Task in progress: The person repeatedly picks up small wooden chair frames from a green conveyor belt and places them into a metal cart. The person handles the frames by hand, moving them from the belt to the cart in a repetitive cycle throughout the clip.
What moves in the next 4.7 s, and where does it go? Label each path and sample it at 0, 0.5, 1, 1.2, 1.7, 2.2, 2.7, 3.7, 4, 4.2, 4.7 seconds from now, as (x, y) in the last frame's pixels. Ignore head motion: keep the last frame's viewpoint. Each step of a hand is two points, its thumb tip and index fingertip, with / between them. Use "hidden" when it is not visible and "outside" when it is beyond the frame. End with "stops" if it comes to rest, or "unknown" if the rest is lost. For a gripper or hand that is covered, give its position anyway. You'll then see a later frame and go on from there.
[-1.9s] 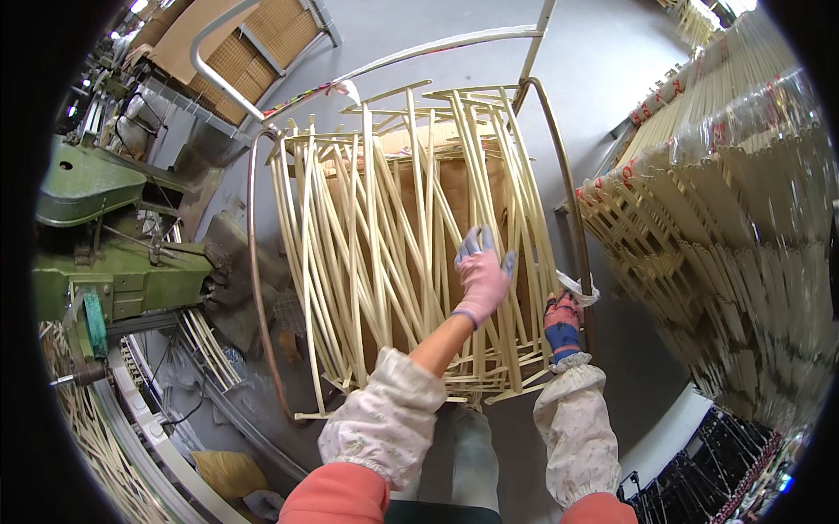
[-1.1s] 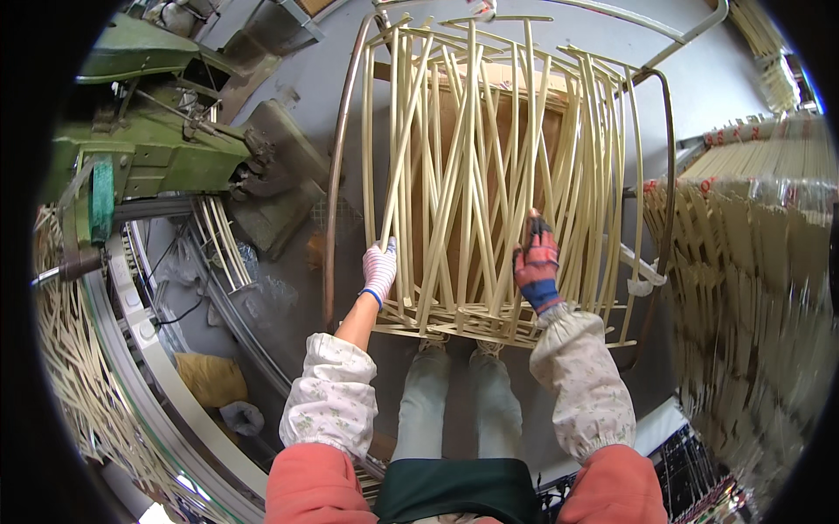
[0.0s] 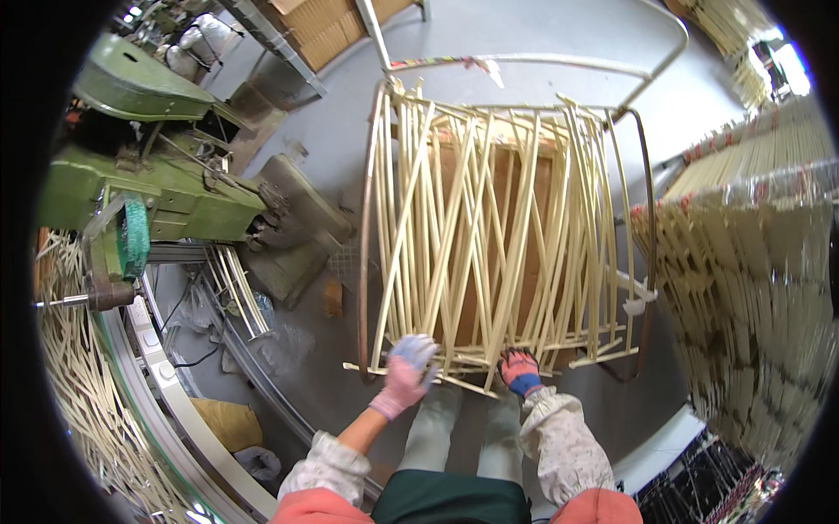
pile of pale chair frames: (492, 236) (470, 224) (467, 217) (461, 213) (476, 219) (322, 431) stops
left hand: (433, 360)/(424, 340) (378, 233)/(379, 234) (394, 239)/(391, 243) (387, 252)/(392, 258) (380, 278)/(396, 288) (297, 457)/(293, 451) outside outside outside outside outside
right hand: (504, 361)/(510, 351) (444, 236)/(456, 207) (433, 250)/(433, 219) (468, 287)/(489, 258) (510, 299)/(527, 277) (413, 379)/(407, 356) (176, 519)/(159, 509) outside/(213, 522) outside outside (186, 515)/(187, 514)

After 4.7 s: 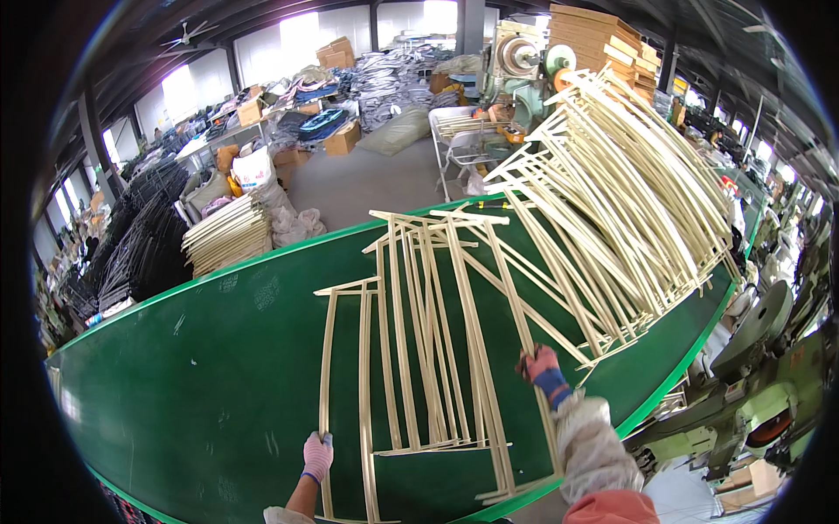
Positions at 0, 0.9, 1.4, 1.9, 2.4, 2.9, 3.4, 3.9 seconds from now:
bunch of pale chair frames: (426, 380) (433, 340) (432, 344) (410, 350) (452, 383) (539, 396) outside hidden
left hand: (328, 437)/(323, 442) (406, 365)/(400, 372) (415, 340)/(402, 353) (389, 320)/(378, 328) (455, 429)/(432, 412) (495, 497)/(489, 471) outside outside
right hand: (523, 356)/(522, 356) (458, 354)/(460, 345) (468, 352)/(468, 350) (476, 371)/(471, 374) (478, 397)/(483, 379) (538, 478)/(559, 437) outside outside

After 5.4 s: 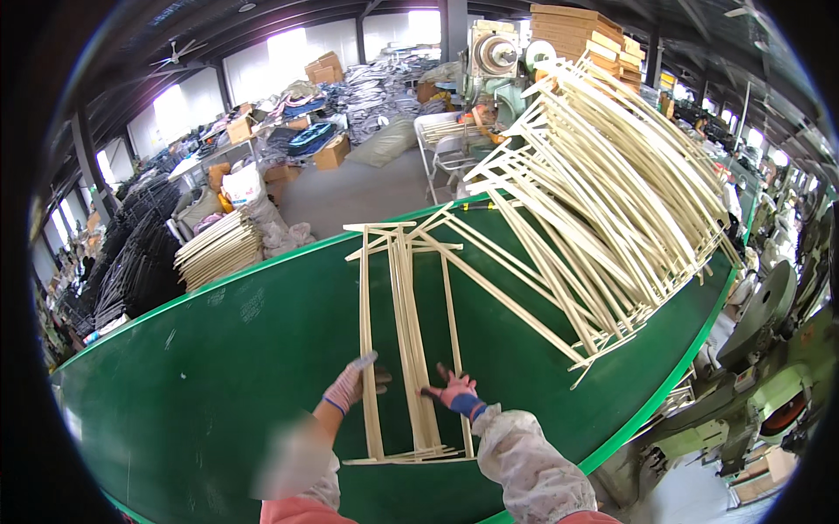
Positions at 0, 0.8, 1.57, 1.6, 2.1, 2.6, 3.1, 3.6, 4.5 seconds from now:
bunch of pale chair frames: (409, 341) (318, 406) (318, 422) (317, 424) (311, 424) (305, 403) (301, 392) (320, 411) (321, 448)
left hand: (373, 354)/(377, 360) (307, 470)/(304, 449) (310, 455)/(301, 440) (310, 455)/(301, 439) (311, 447)/(308, 441) (296, 420)/(305, 418) (303, 406)/(297, 393) (330, 443)/(315, 424) (306, 476)/(304, 457)
right hand: (424, 390)/(447, 368) (514, 349)/(512, 343) (474, 426)/(466, 408) (471, 426)/(468, 406) (471, 430)/(473, 419) (364, 443)/(365, 407) (336, 430)/(336, 424) (366, 464)/(364, 457) (361, 459)/(346, 456)

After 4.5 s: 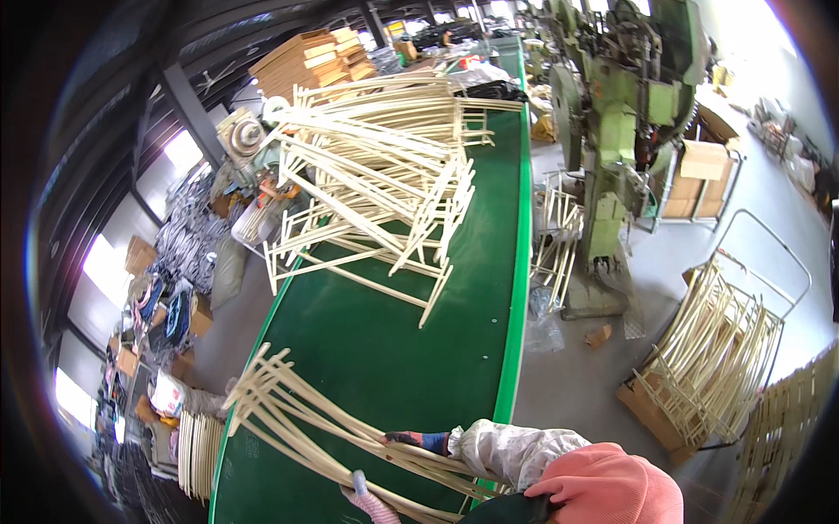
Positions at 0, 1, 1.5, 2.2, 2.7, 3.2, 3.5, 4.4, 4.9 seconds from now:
bunch of pale chair frames: (347, 445) (687, 330) (717, 338) (703, 320) (710, 319) (702, 321) (702, 321) hidden hidden
bunch of pale chair frames: (557, 262) (557, 262) (557, 262) (557, 262) (557, 262) (557, 262) (557, 262) (565, 249) (570, 238)
left hand: (359, 471)/(353, 468) (683, 389)/(674, 369) (720, 335)/(709, 327) (702, 325)/(694, 312) (705, 320)/(708, 303) (680, 313)/(673, 327) (661, 322)/(656, 329) (561, 283)/(552, 284) (577, 255)/(576, 259)
right hand: (383, 438)/(378, 449) (711, 395)/(700, 386) (723, 370)/(717, 368) (713, 333)/(714, 336) (707, 354)/(713, 353) (709, 372)/(712, 373) (715, 364)/(722, 359) (556, 305)/(571, 305) (560, 300)/(567, 296)

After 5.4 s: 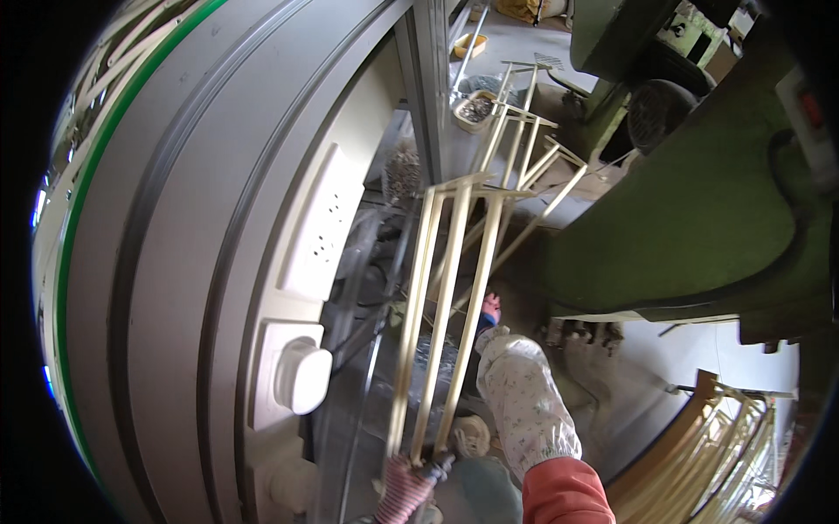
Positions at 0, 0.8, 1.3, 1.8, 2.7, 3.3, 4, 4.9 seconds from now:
bunch of pale chair frames: (446, 314) (492, 364) (520, 380) (520, 391) (420, 392) outside hidden hidden
pale slatted chair frame: (524, 210) (524, 210) (524, 210) (524, 210) (514, 214) (532, 259) hidden hidden
left hand: (446, 459)/(443, 459) (487, 515)/(484, 506) (524, 511)/(526, 459) (499, 510)/(519, 475) (390, 497)/(387, 479) outside unknown
right hand: (471, 301)/(483, 298) (533, 337)/(547, 321) (546, 495)/(565, 478) outside/(493, 518) (467, 298)/(471, 294) (505, 412)/(518, 398) outside outside

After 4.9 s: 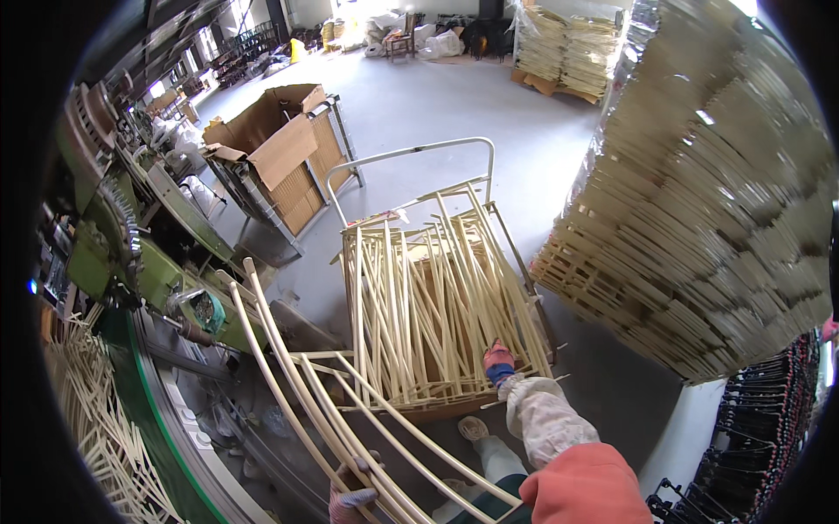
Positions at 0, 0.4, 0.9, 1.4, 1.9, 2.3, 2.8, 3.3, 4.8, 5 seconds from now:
bunch of pale chair frames: (341, 419) (344, 391) (339, 424) (350, 329) (302, 337) (399, 304) (470, 277) hidden hidden hidden
pale slatted chair frame: (482, 282) (489, 280) (475, 299) hidden hidden hidden hidden hidden hidden hidden
left hand: (378, 487)/(363, 457) (393, 475)/(381, 450) (398, 498)/(379, 474) (415, 390)/(408, 369) (346, 382)/(352, 390) (441, 349)/(442, 357) (534, 319)/(509, 303) (243, 487)/(215, 482) (156, 390)/(144, 382) (156, 391)/(146, 383)
right hand: (487, 349)/(496, 343) (489, 338)/(497, 329) (396, 434)/(390, 428) (496, 315)/(489, 315) (487, 297)/(475, 291) (472, 351)/(462, 346) (505, 353)/(509, 337) (463, 333)/(468, 312) (248, 353)/(250, 351) (244, 349)/(247, 348)

